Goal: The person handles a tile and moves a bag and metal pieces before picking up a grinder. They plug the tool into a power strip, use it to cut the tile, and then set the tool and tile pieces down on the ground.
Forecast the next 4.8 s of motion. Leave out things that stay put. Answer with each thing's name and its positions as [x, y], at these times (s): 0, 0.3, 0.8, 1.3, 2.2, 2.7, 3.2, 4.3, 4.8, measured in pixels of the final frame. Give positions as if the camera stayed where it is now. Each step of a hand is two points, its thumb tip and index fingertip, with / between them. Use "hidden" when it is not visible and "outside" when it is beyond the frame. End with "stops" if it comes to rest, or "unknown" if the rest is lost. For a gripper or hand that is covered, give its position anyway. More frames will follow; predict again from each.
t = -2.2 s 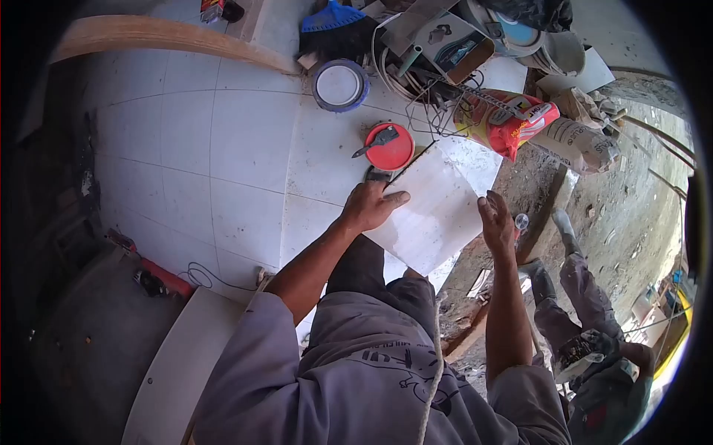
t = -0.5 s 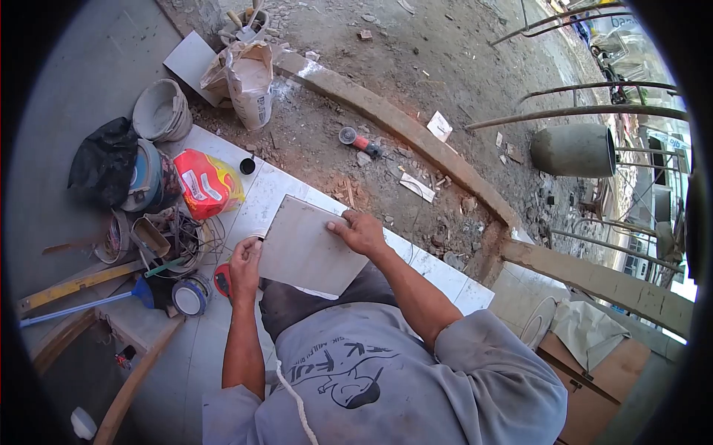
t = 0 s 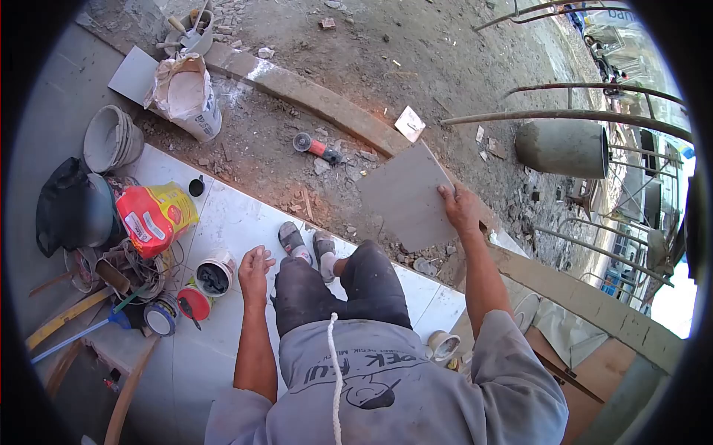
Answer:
white square ceramic tile: [410, 198] [443, 189] [434, 173] [424, 165] [377, 279] [377, 279] hidden hidden hidden
bunch of bent metal wire frames: [165, 261] [165, 261] [165, 261] [165, 261] [165, 261] [165, 261] [165, 261] [157, 272] [158, 276]
left hand: [259, 250]/[263, 248] [237, 191]/[240, 190] [424, 218]/[419, 217] [404, 213]/[402, 216] [291, 258]/[297, 244] [196, 397]/[199, 381] [162, 303]/[171, 297] [157, 286]/[162, 287] [158, 291]/[160, 287]
right hand: [439, 186]/[451, 191] [464, 172]/[474, 178] [432, 158]/[438, 157] [419, 152]/[421, 147] [310, 236]/[282, 229] [213, 284]/[222, 270] [148, 272]/[143, 261] [139, 264]/[136, 260] [137, 269]/[141, 261]

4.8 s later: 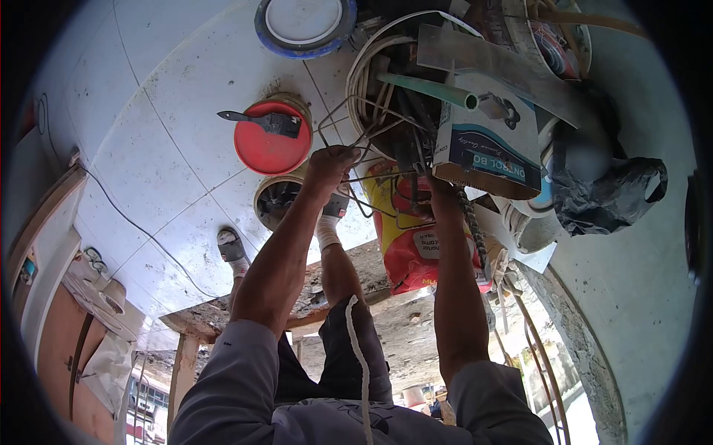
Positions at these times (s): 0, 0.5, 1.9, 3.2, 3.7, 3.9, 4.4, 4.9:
bunch of bent metal wire frames: [373, 161] [390, 239] [409, 286] [430, 266] [430, 270] [432, 276] [435, 307] [461, 417]
left hand: [356, 150]/[356, 160] [356, 269]/[354, 268] [349, 258]/[347, 229] [398, 208]/[395, 203] [397, 215]/[389, 210] [394, 214]/[388, 212] [377, 188]/[369, 189] [348, 328]/[329, 326]
right hand: [428, 172]/[423, 178] [466, 249]/[456, 236] [426, 310]/[423, 313] [436, 312]/[432, 296] [434, 327]/[425, 312] [443, 306]/[438, 303] [455, 356]/[438, 355] [458, 429]/[442, 426]

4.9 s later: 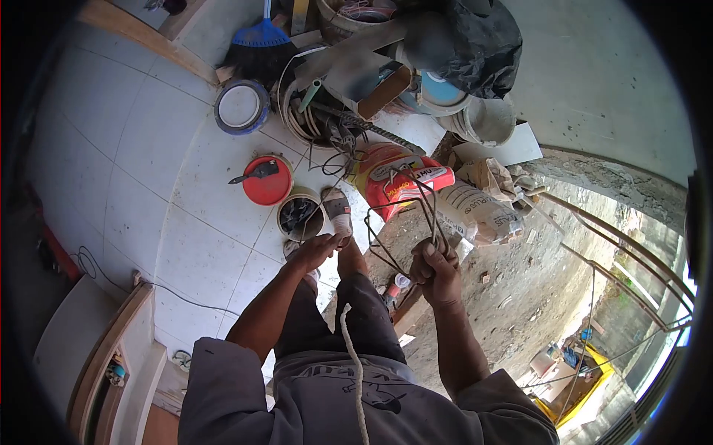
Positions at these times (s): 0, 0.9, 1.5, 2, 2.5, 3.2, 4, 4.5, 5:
bunch of bent metal wire frames: [407, 222] [386, 242] [351, 239] [523, 211] [501, 122] [488, 120] stops
printed cardboard box: [373, 85] [373, 85] [373, 85] [373, 85] [373, 85] [365, 85] [446, 117] [507, 128] [510, 149]
left hand: [337, 235]/[336, 250] [349, 190]/[351, 196] [320, 196]/[339, 198] [386, 188]/[384, 202] [326, 203]/[327, 214] [304, 219]/[312, 225] [304, 225]/[311, 231] [318, 216]/[323, 222] [304, 240]/[311, 243]
right hand: [430, 246]/[417, 252] [388, 259]/[385, 269] [378, 289]/[363, 292] [543, 203]/[542, 209] [524, 119]/[522, 125] [381, 90]/[380, 97] [488, 124]/[481, 119] [499, 111]/[508, 112] [353, 26]/[359, 19]

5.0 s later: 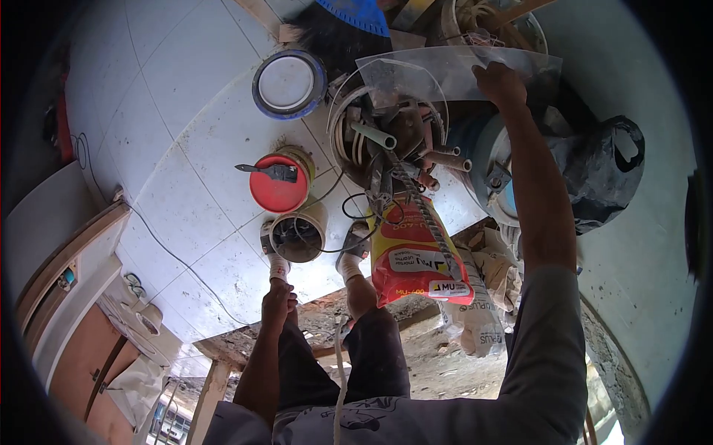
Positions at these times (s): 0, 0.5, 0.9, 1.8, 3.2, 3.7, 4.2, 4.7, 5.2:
printed cardboard box: [536, 273] [525, 286] stops
clear plastic sheet: [457, 73] [460, 103] stops
ribbed steel rebar rod: [426, 217] [413, 190] [433, 227] [564, 324] [503, 347] [421, 323] [451, 264] hidden hidden
left hand: [286, 286]/[293, 290] [287, 277]/[294, 283] [256, 271]/[261, 275] [311, 286]/[309, 288] [333, 281]/[327, 284] [328, 278]/[321, 279] [303, 264]/[296, 267] [327, 287]/[323, 290] [293, 292]/[297, 295]
right hand: [477, 70]/[488, 64] [418, 206]/[428, 211] [464, 302]/[468, 306] [571, 345]/[573, 346] [499, 393]/[487, 402] [409, 360]/[399, 368] [425, 296]/[422, 300] [458, 305]/[459, 302] [383, 193]/[399, 186]

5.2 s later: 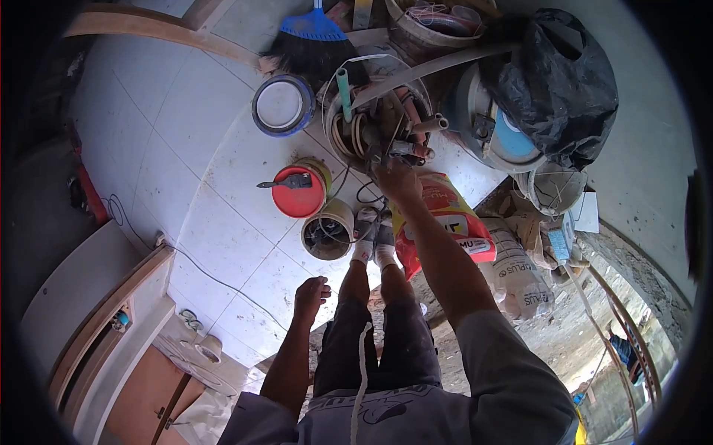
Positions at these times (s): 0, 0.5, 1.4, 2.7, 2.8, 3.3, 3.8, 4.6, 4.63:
curved metal sickle: hidden [379, 156] [372, 140] [491, 230] [490, 223] hidden hidden hidden hidden
green-handled hammer: [345, 95] [345, 95] [345, 95] [345, 95] [345, 95] [345, 95] [334, 94] [439, 242] [455, 255]
left hand: [321, 278]/[327, 282] [309, 275]/[317, 279] [295, 291]/[304, 295] [333, 258]/[328, 263] [329, 260]/[323, 265] [333, 265]/[335, 270] [294, 288]/[302, 292] [313, 265]/[317, 270] [316, 266]/[320, 271]
right hand: [377, 170]/[392, 162] [370, 176]/[381, 168] [369, 164]/[381, 157] [475, 257]/[479, 257] [463, 255]/[470, 256] [470, 254]/[470, 255] [335, 94]/[321, 114] [450, 315]/[446, 293] [460, 332]/[458, 313]

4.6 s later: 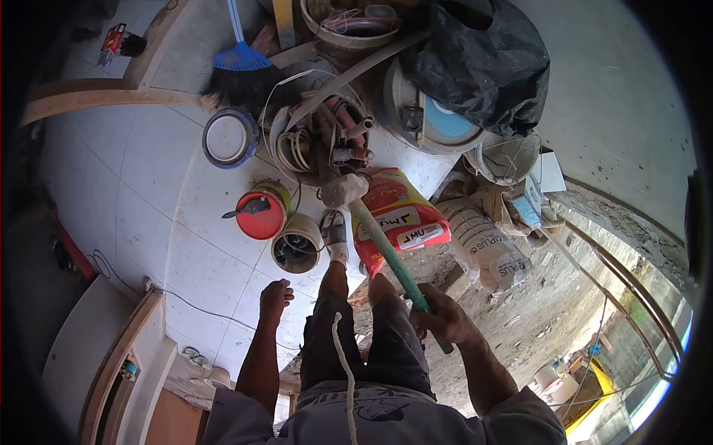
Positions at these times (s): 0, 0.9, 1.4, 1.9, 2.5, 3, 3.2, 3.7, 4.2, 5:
green-handled hammer: [384, 250] [459, 215] [438, 177] stops
gray tape measure: hidden hidden hidden [345, 156] [317, 219] [264, 226] stops
dusty corded angle grinder: [325, 161] [325, 161] [325, 161] [325, 161] [325, 161] [325, 161] [325, 161] [325, 165] [327, 166] [309, 221]
left hand: [284, 282]/[290, 285] [289, 289]/[288, 295] [313, 285]/[316, 290] [310, 208]/[311, 210] [287, 256]/[290, 257] [284, 278]/[290, 278] [292, 254]/[299, 255] [295, 236]/[301, 236] [291, 255]/[296, 258] [286, 236]/[305, 238]
right hand: [412, 319]/[409, 302] [446, 232]/[445, 236] [472, 226]/[472, 223] [344, 164]/[342, 150] [310, 228]/[319, 217] [261, 228]/[263, 217] [281, 202]/[282, 191] [318, 180]/[344, 167] [314, 182]/[337, 179] [314, 232]/[312, 247]

